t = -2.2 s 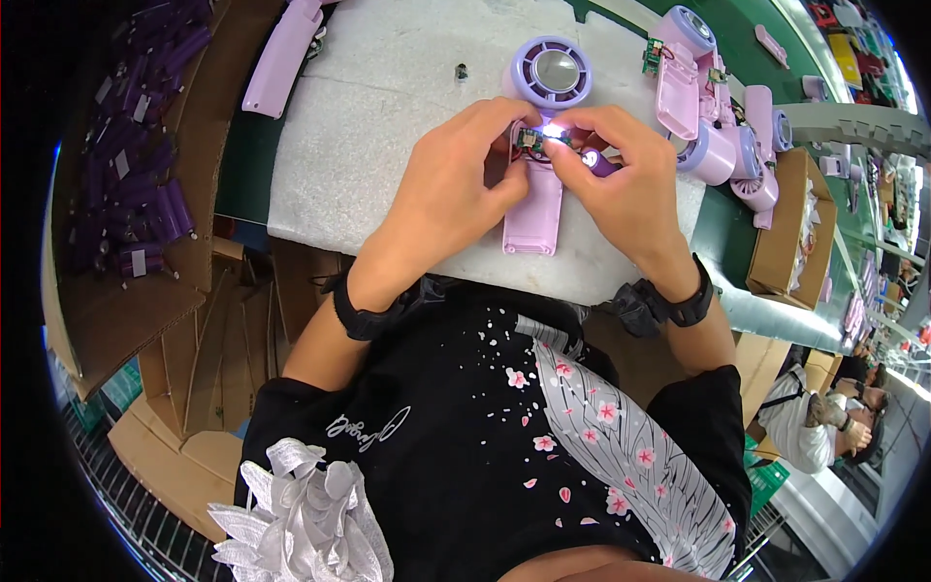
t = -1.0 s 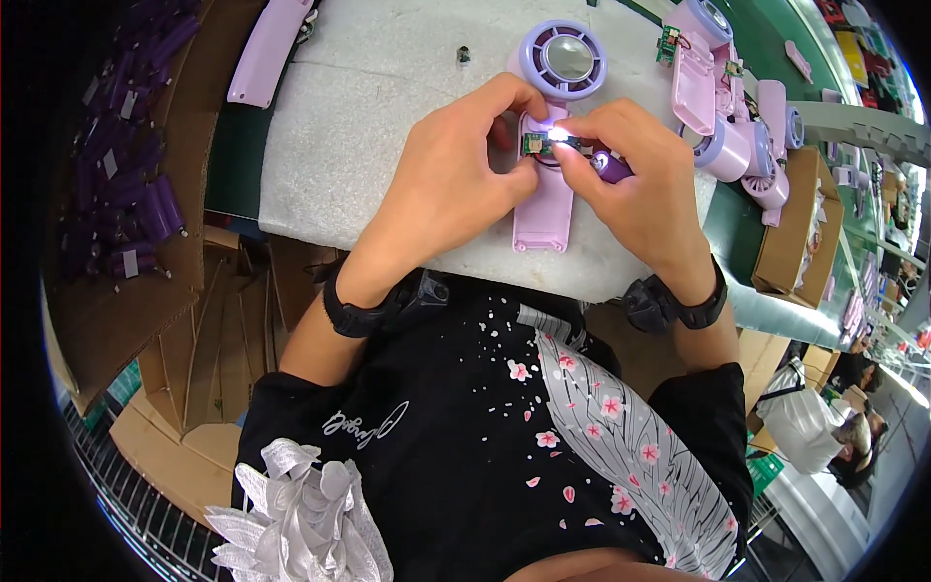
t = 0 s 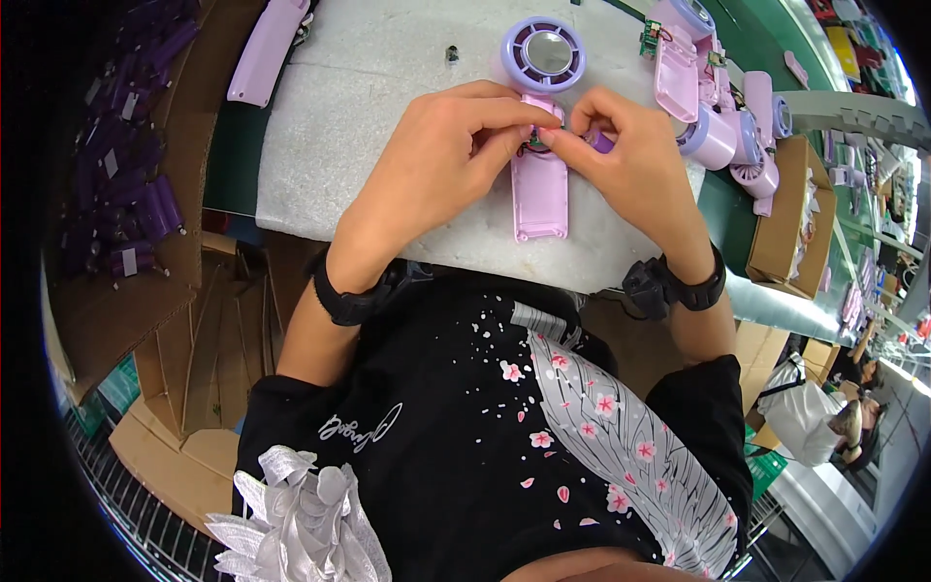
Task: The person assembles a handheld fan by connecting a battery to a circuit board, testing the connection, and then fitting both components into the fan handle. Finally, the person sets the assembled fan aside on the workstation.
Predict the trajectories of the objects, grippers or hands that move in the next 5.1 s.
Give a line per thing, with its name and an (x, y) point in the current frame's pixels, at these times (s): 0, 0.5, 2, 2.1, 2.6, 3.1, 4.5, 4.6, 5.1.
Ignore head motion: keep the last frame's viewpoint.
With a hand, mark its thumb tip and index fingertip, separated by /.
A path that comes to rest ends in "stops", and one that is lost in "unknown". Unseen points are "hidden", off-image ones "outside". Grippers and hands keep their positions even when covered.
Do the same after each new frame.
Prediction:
pink handheld fan body: (541, 131) (538, 127) (480, 126) (475, 127) (471, 120) (509, 133) (524, 126) stops
purple battery pack: (601, 141) (597, 178) (519, 160) (510, 158) (513, 152) (565, 182) (584, 220) (573, 223) (539, 201)
small green circuit board: (537, 140) (534, 135) (463, 136) (459, 136) (457, 130) (496, 138) (535, 132) stops
left hand: (518, 130)/(541, 113) (507, 155)/(540, 121) (444, 154)/(466, 121) (438, 153)/(459, 119) (437, 147)/(456, 115) (473, 152)/(496, 121) (518, 149)/(547, 113) (518, 148)/(545, 112) (513, 144)/(545, 112)
right hand: (555, 145)/(582, 131) (611, 181)/(608, 152) (552, 197)/(553, 184) (548, 194)/(548, 176) (543, 187)/(550, 170) (812, 225)/(819, 223) (591, 281)/(568, 148) (583, 281)/(559, 157) (547, 244)/(544, 159)

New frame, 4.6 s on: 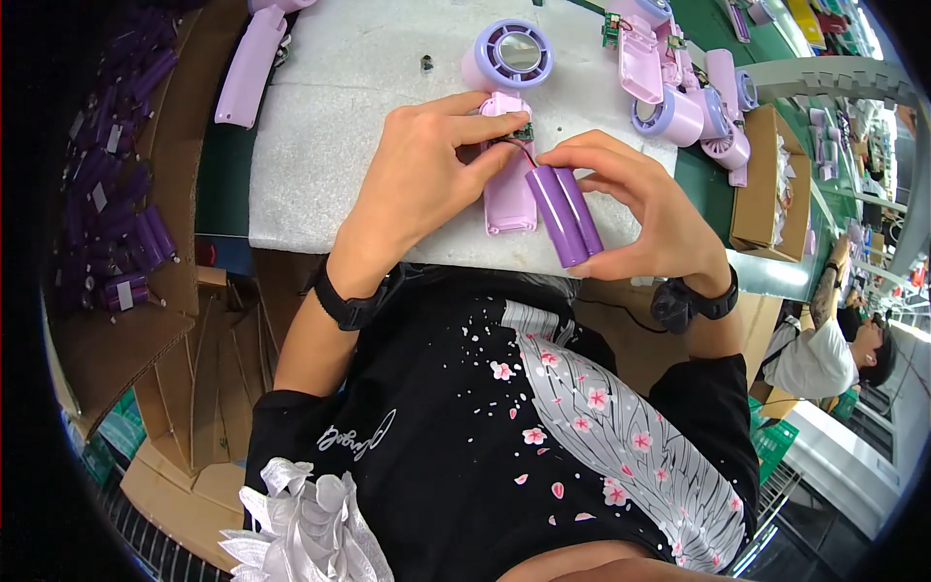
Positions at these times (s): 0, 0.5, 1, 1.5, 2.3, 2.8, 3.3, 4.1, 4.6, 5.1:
pink handheld fan body: (508, 128) (510, 128) (509, 128) (508, 127) (511, 128) (504, 136) outside outside stops
purple battery pack: (564, 215) (529, 200) (513, 197) (513, 193) (512, 192) (503, 204) (499, 12) outside stops
pink handheld fan body: (640, 39) (640, 39) (640, 39) (640, 39) (640, 39) (640, 39) (640, 39) (609, 21) (530, 108) (531, 100)
purple battery pack: hidden hidden hidden hidden hidden hidden hidden hidden (176, 218) (193, 172)
small green circuit board: (518, 132) (523, 132) (518, 135) (518, 135) (509, 146) (503, 152) outside hidden hidden hidden
small green circuit board: (611, 29) (611, 29) (611, 29) (611, 29) (611, 29) (611, 29) (611, 29) (593, 22) (501, 115) (480, 110)
left hand: (503, 150)/(525, 113) (497, 146)/(525, 113) (483, 143)/(523, 116) (493, 143)/(523, 117) (505, 188)/(519, 120) (494, 199)/(512, 128) (456, 135)/(438, 65) (334, 114)/(329, 90) (188, 221)/(161, 205) (174, 179)/(154, 148)
right hand: (579, 271)/(544, 154) (540, 240)/(530, 158) (522, 238)/(516, 156) (525, 234)/(519, 180) (517, 208)/(523, 151) (514, 211)/(506, 170) (496, 72)/(509, 10) (637, 94)/(622, 46) (529, 188)/(517, 149) (541, 121)/(543, 121)

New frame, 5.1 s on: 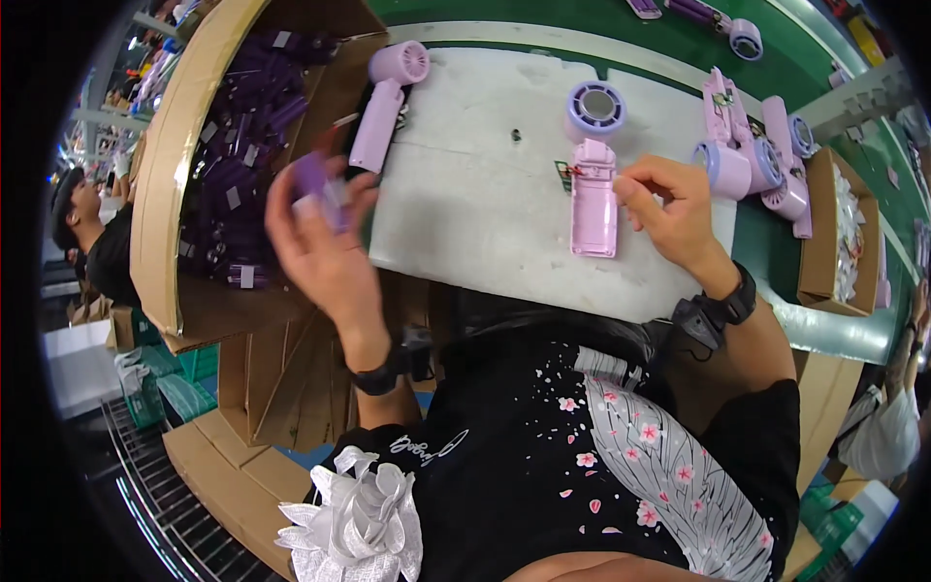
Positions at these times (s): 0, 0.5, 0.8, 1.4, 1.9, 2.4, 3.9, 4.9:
purple battery pack: (321, 192) (607, 188) (635, 187) (621, 199) (623, 206) (620, 213) (633, 211) (637, 213)
small green circuit board: (564, 175) (563, 178) (563, 179) (561, 183) (565, 191) (564, 183) (554, 196) (568, 186)
left hand: (306, 193)/(288, 165) (592, 172)/(606, 145) (563, 176)/(564, 143) (561, 194)/(564, 176) (559, 207)/(573, 177) (559, 203)/(572, 190) (562, 221)/(575, 185) (565, 212)/(567, 173)
right hand: (615, 185)/(618, 186) (627, 165)/(600, 151) (655, 146)/(628, 138) (589, 196)/(589, 176) (592, 206)/(593, 188) (593, 209)/(589, 189) (589, 217)/(585, 203) (591, 213)/(595, 204)

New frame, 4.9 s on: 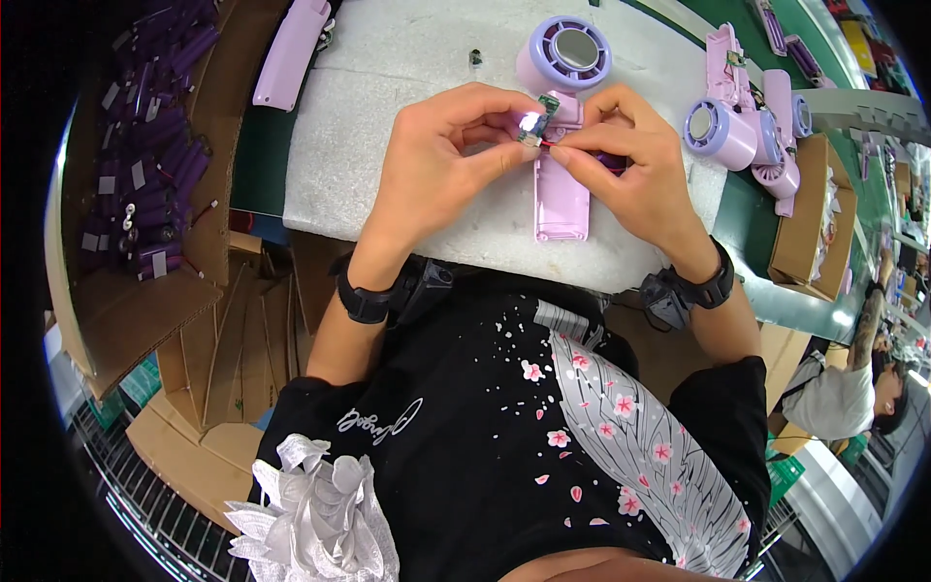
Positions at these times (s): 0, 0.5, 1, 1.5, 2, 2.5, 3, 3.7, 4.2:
purple battery pack: (612, 162) (601, 177) (601, 174) (609, 178) (615, 177) stops
small green circuit board: (534, 125) (556, 128) (565, 132) (563, 133) (565, 143) (564, 138) (560, 141) (567, 141) (559, 136)
left hand: (528, 154)/(534, 110) (527, 152)/(547, 106) (530, 149)/(545, 124) (542, 159)/(555, 111) (541, 165)/(559, 116) (544, 158)/(559, 110) (544, 160)/(563, 114) (542, 140)/(570, 119) (531, 158)/(571, 121)
right hand: (559, 157)/(564, 147) (560, 151)/(564, 108) (559, 150)/(565, 110) (570, 144)/(576, 120) (578, 153)/(577, 135) (577, 152)/(582, 128) (574, 153)/(577, 130) (574, 157)/(588, 140) (637, 195)/(641, 180)

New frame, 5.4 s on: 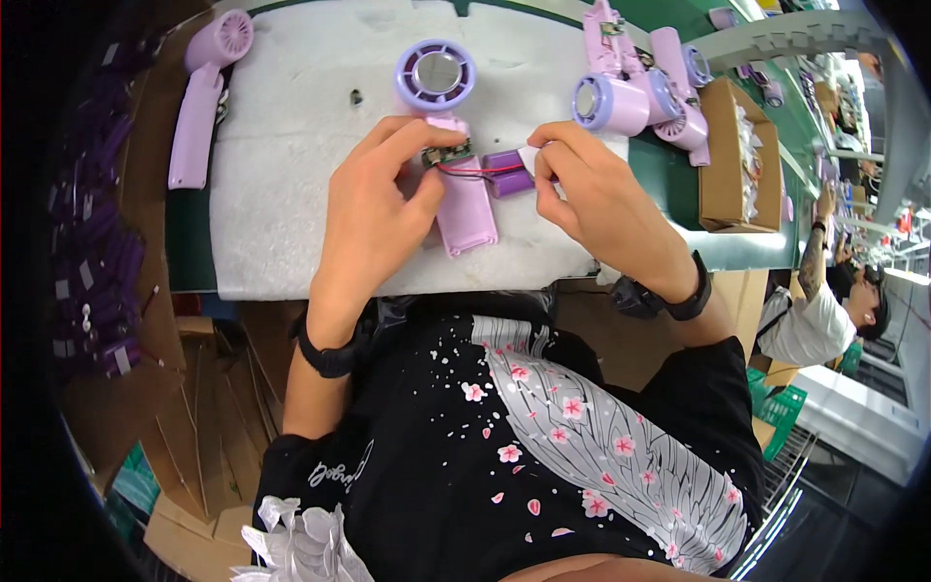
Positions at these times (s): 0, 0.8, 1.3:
purple battery pack: (512, 172) (518, 170) (545, 209)
small green circuit board: (448, 153) (448, 150) (469, 149)
left hand: (429, 175)/(451, 140) (430, 175)/(451, 138) (457, 174)/(474, 125)
right hand: (545, 184)/(548, 172) (519, 188)/(518, 147) (554, 233)/(505, 157)

